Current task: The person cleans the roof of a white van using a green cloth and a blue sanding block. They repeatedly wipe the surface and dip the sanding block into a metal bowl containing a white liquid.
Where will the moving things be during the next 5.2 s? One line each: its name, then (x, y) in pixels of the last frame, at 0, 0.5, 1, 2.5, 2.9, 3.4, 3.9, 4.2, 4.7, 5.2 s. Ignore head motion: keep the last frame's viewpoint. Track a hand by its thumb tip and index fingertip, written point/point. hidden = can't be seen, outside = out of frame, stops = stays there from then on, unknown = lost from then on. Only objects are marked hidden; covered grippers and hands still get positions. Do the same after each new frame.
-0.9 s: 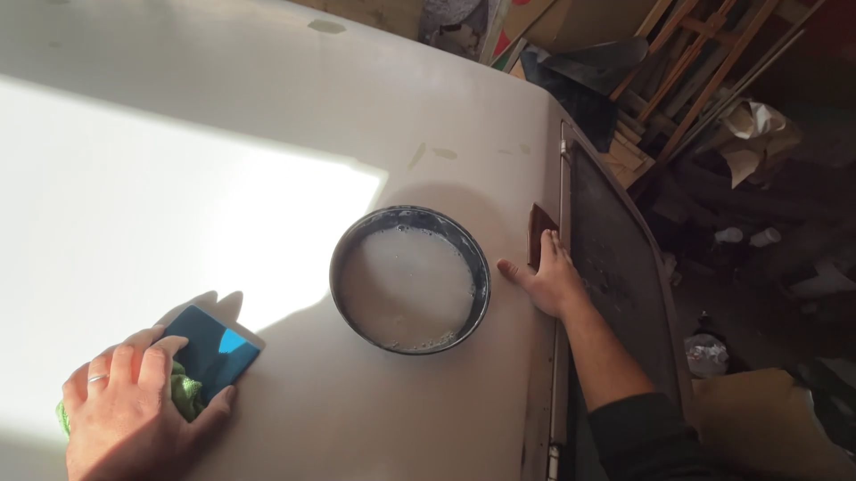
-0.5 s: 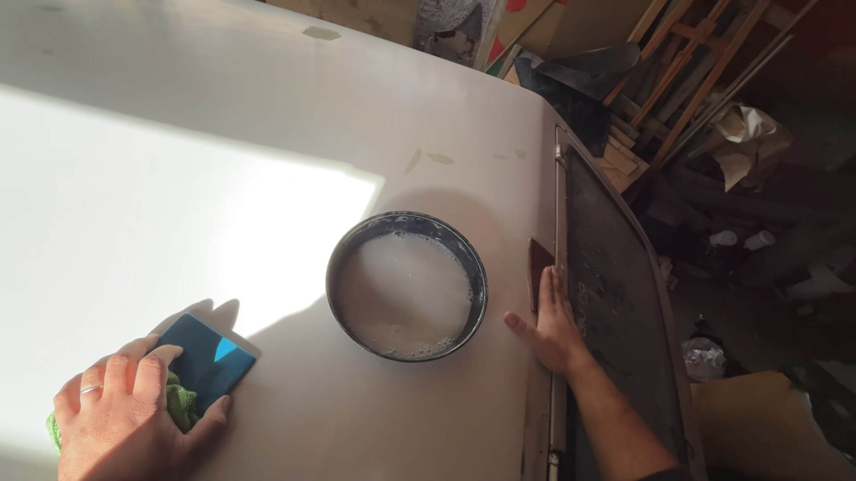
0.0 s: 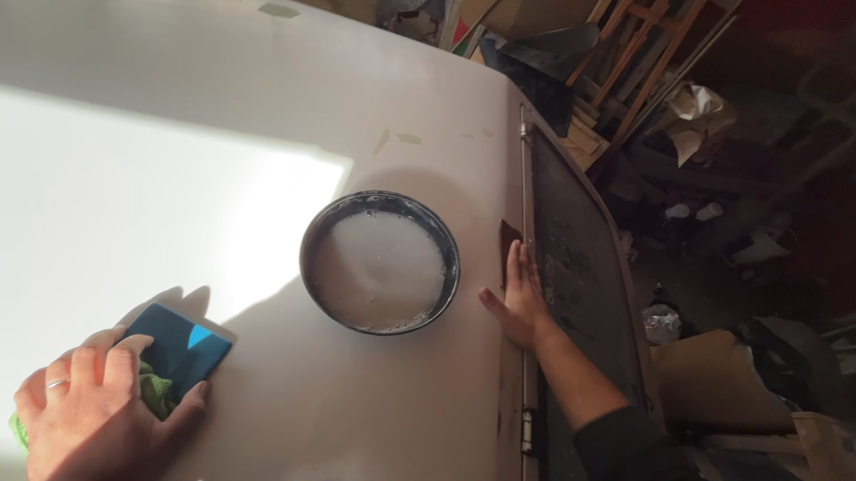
dark sandpaper sheet: (510, 250) (514, 300) (520, 283) (523, 185) (521, 187) (514, 276) (484, 361) (577, 459) hidden hidden
green cloth: (138, 395) (146, 352) (159, 338) (140, 360) (154, 364) (152, 373) (150, 354) (142, 346) (172, 391) (483, 454)
blue sanding block: (177, 347) (183, 311) (193, 300) (174, 318) (191, 318) (195, 324) (198, 308) (196, 305) (194, 297) (194, 297)
left hand: (205, 380)/(137, 324) (205, 357)/(135, 301) (203, 352)/(141, 296) (200, 364)/(155, 307) (214, 373)/(166, 314) (220, 361)/(173, 305) (223, 349)/(174, 291) (220, 347)/(169, 289) (241, 404)/(198, 344) outside/(519, 457)
right hand: (482, 301)/(525, 245) (474, 374)/(519, 294) (470, 336)/(520, 266) (492, 229)/(529, 190) (476, 231)/(523, 183) (468, 324)/(518, 259) (475, 406)/(478, 365) outside/(601, 465) unknown

